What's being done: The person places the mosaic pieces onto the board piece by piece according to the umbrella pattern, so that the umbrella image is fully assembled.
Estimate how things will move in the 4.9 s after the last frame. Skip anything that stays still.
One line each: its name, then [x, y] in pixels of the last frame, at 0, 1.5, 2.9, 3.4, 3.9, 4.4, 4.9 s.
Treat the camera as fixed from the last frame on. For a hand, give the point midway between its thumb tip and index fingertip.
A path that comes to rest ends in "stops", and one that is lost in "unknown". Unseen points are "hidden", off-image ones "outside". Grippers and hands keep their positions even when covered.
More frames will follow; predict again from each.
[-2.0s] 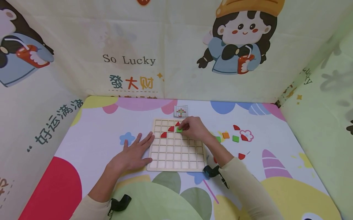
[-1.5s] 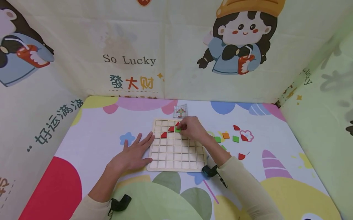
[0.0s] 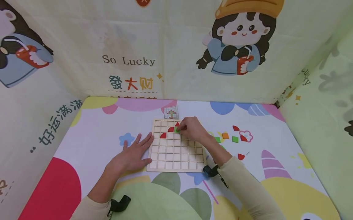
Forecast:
green square mosaic tile: [217, 139] hidden [217, 139] [217, 139] [217, 139] [212, 138] [203, 136]
right hand: [178, 132] [195, 129] [216, 140] [217, 141] [217, 141] [212, 139] [203, 138]

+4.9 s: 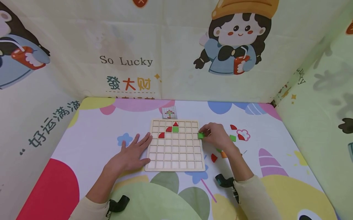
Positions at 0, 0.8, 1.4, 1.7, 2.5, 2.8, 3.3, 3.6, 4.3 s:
green square mosaic tile: [201, 136] [180, 138] [171, 137] [169, 136] stops
right hand: [201, 137] [179, 139] [172, 140] stops

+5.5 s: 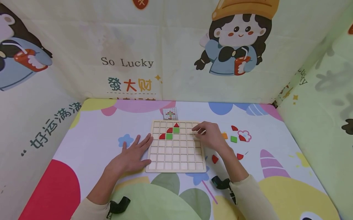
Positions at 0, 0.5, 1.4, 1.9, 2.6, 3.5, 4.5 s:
orange square mosaic tile: [224, 136] [224, 136] [224, 136] [224, 136] [224, 137] [218, 133] [189, 137]
right hand: [194, 134] [212, 130] [226, 135] [226, 137] [226, 137] [218, 135] [189, 138]

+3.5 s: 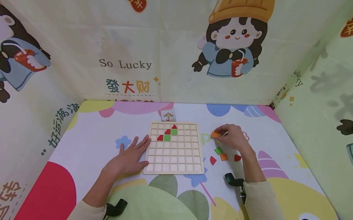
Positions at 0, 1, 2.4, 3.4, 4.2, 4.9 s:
orange square mosaic tile: [215, 134] [187, 138] [174, 138] stops
right hand: [216, 136] [187, 139] [174, 141] [174, 141] [188, 132] [210, 127]

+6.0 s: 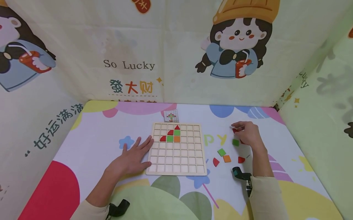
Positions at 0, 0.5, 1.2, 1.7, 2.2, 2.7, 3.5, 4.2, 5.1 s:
red quarter-circle mosaic tile: [235, 130] [235, 130] [235, 131] [224, 130] [205, 132] [192, 133] [184, 134] stops
right hand: [235, 130] [236, 131] [235, 132] [224, 130] [204, 132] [191, 134] [182, 135] stops

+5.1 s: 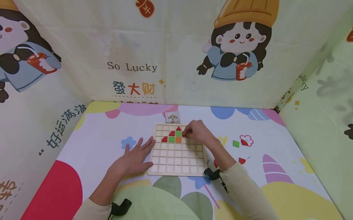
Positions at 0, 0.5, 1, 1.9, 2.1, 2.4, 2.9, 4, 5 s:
red quarter-circle mosaic tile: [244, 143] [244, 143] [244, 143] [244, 143] [244, 143] [244, 143] [244, 142] [243, 141] [220, 136]
right hand: [186, 135] [189, 136] [200, 136] [234, 134] [240, 135] [243, 140] [245, 143] [244, 143] [221, 137]

